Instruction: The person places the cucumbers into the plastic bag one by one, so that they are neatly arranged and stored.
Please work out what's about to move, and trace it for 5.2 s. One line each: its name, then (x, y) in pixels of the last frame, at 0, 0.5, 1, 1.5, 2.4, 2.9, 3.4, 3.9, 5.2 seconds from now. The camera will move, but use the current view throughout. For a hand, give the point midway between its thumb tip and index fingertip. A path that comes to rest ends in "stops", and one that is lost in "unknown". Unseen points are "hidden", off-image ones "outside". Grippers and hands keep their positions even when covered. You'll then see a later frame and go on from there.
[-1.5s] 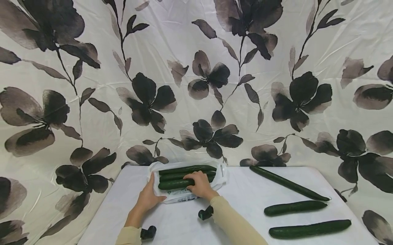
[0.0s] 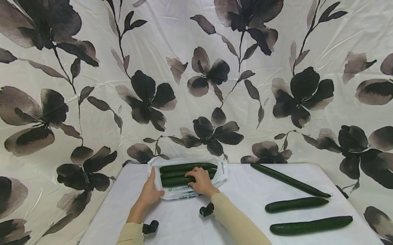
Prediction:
long thick green cucumber: (312, 225) (312, 225) (312, 225) (312, 225) (312, 225) (312, 225) (312, 225) (311, 228) (269, 208)
right hand: (181, 179) (181, 179) (183, 178) (188, 178) (227, 185) (274, 191) (295, 207) (297, 220) (254, 204)

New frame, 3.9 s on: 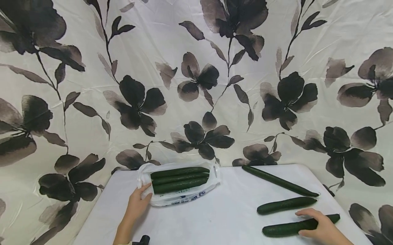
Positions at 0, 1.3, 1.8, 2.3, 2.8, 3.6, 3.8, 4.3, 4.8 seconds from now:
long thick green cucumber: (301, 227) (261, 210) (233, 196) (211, 182) (194, 176) (180, 174) (179, 174) stops
right hand: (288, 220) (246, 207) (222, 196) (201, 183) (186, 175) (171, 173) (170, 172) stops

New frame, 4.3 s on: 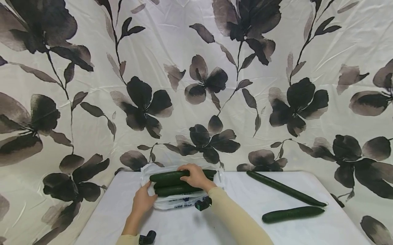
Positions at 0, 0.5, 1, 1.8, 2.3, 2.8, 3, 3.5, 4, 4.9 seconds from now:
right hand: (173, 174) (173, 172) (173, 173) (173, 175) (174, 175) (178, 176) (182, 179) (200, 193) (219, 206) (254, 212)

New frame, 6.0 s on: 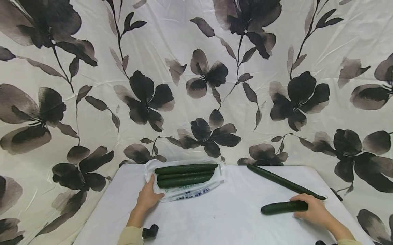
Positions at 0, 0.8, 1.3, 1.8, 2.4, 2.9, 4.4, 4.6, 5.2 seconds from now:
medium tapered green cucumber: (292, 207) (286, 209) (268, 208) (247, 199) (226, 191) (212, 185) (190, 176) (188, 176) (185, 176)
right hand: (283, 206) (272, 206) (256, 206) (236, 198) (217, 190) (204, 185) (181, 174) (179, 174) (177, 173)

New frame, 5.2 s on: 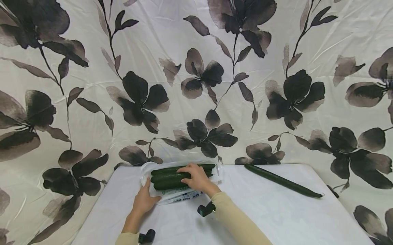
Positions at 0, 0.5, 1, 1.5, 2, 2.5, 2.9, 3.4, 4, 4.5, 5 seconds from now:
right hand: (174, 175) (173, 175) (172, 175) (172, 175) (173, 174) (173, 175) (173, 175) (174, 175) (181, 173) (193, 172) (209, 168)

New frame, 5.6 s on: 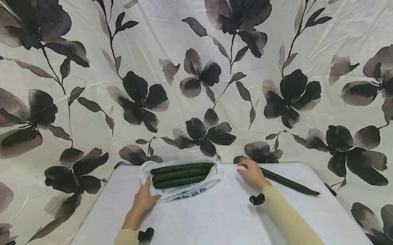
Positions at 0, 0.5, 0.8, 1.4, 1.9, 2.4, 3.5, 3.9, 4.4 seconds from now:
long slender green cucumber: (282, 180) (282, 180) (282, 180) (281, 179) (280, 180) (273, 173) (245, 166) (233, 163) (214, 161)
left hand: (149, 185) (148, 185) (149, 185) (148, 185) (149, 185) (149, 183) (147, 176) (149, 177) (150, 178)
right hand: (231, 167) (252, 167) (260, 169) (266, 175) (265, 175) (259, 169) (234, 165) (222, 164) (206, 161)

